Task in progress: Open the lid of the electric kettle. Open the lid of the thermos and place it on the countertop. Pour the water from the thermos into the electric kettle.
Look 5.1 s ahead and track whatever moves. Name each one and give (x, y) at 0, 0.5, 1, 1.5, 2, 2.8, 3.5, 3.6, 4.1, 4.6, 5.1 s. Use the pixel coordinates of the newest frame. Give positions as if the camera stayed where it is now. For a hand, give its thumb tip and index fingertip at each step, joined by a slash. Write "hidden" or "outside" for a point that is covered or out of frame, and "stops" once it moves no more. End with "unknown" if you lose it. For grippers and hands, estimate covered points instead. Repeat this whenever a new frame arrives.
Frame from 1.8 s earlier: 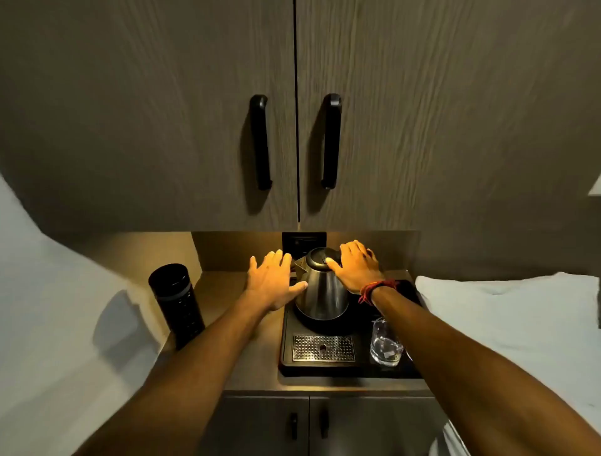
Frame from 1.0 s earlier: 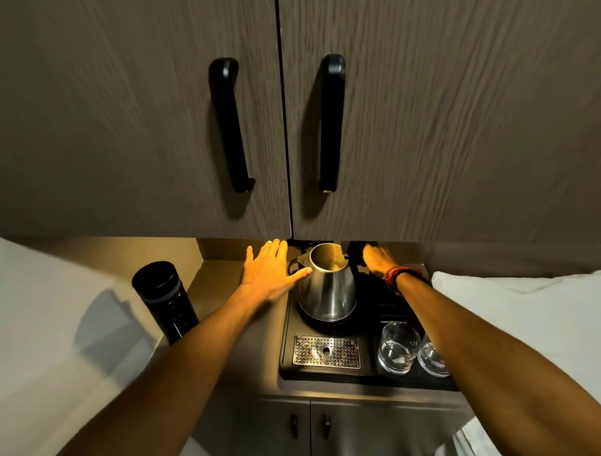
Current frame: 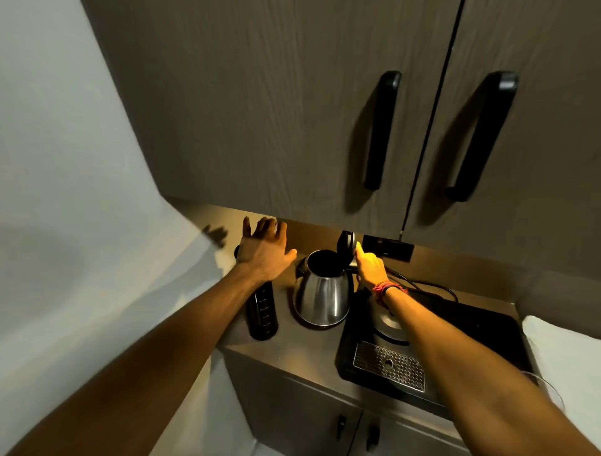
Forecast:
stainless steel electric kettle: (323, 290) (309, 298) stops
tall black thermos: (260, 301) (260, 301) (260, 301) (260, 301) (260, 301) (260, 301) (267, 296) (266, 297) (260, 292) (257, 286) (256, 284)
round black thermos lid: (244, 252) (256, 252) (256, 250) (256, 246) (311, 352) stops
left hand: (295, 248)/(282, 217) (266, 267)/(262, 239) (268, 267)/(261, 235) (270, 256)/(249, 231) (315, 369)/(311, 332) (278, 261)/(237, 238) (285, 301)/(267, 280) (286, 305)/(267, 283) (283, 300)/(264, 273) (278, 298)/(264, 270) (277, 299)/(265, 270)
right hand: (362, 262)/(360, 263) (338, 256)/(341, 274) (336, 253)/(341, 241) (337, 259)/(338, 240) stops

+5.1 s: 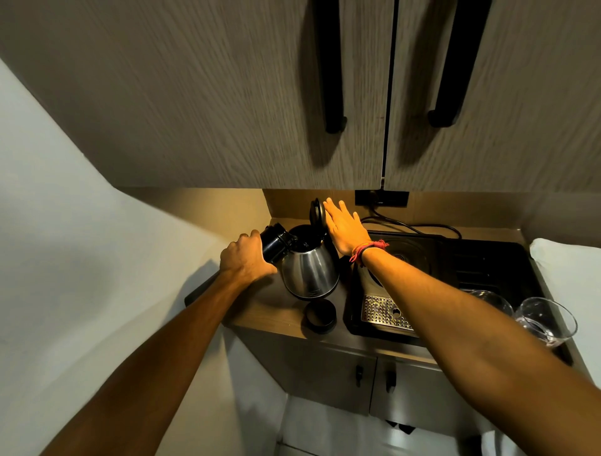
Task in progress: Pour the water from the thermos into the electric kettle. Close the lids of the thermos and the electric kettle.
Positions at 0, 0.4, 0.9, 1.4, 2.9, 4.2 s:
stainless steel electric kettle: (309, 262) (309, 262) (309, 262) (309, 262) (304, 267) (297, 278)
tall black thermos: (246, 260) (246, 259) (245, 258) (258, 263) (254, 271) (253, 274)
round black thermos lid: (320, 315) (320, 315) (320, 315) (320, 315) (320, 315) (239, 229)
left hand: (272, 271)/(256, 244) (272, 269)/(256, 242) (272, 268)/(256, 240) (286, 259)/(262, 240) (271, 265)/(240, 252) (257, 273)/(231, 252)
right hand: (328, 220)/(327, 203) (326, 216)/(327, 203) (326, 217)/(326, 204) (326, 216)/(324, 205) (284, 247)/(283, 225) (230, 248)/(222, 221)

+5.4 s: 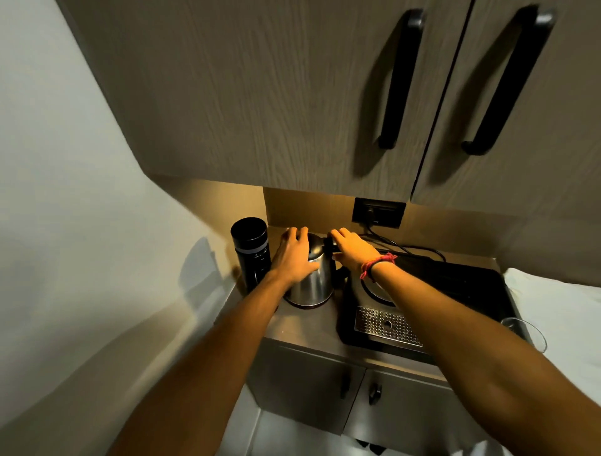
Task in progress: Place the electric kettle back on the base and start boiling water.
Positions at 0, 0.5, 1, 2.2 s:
stainless steel electric kettle: (311, 273) (318, 267) (372, 247) (405, 262)
left hand: (319, 266)/(303, 232) (330, 264)/(305, 232) (394, 241)/(368, 224) (422, 264)/(392, 218)
right hand: (336, 256)/(333, 237) (342, 245)/(338, 229) (414, 232)/(412, 229) (456, 269)/(455, 225)

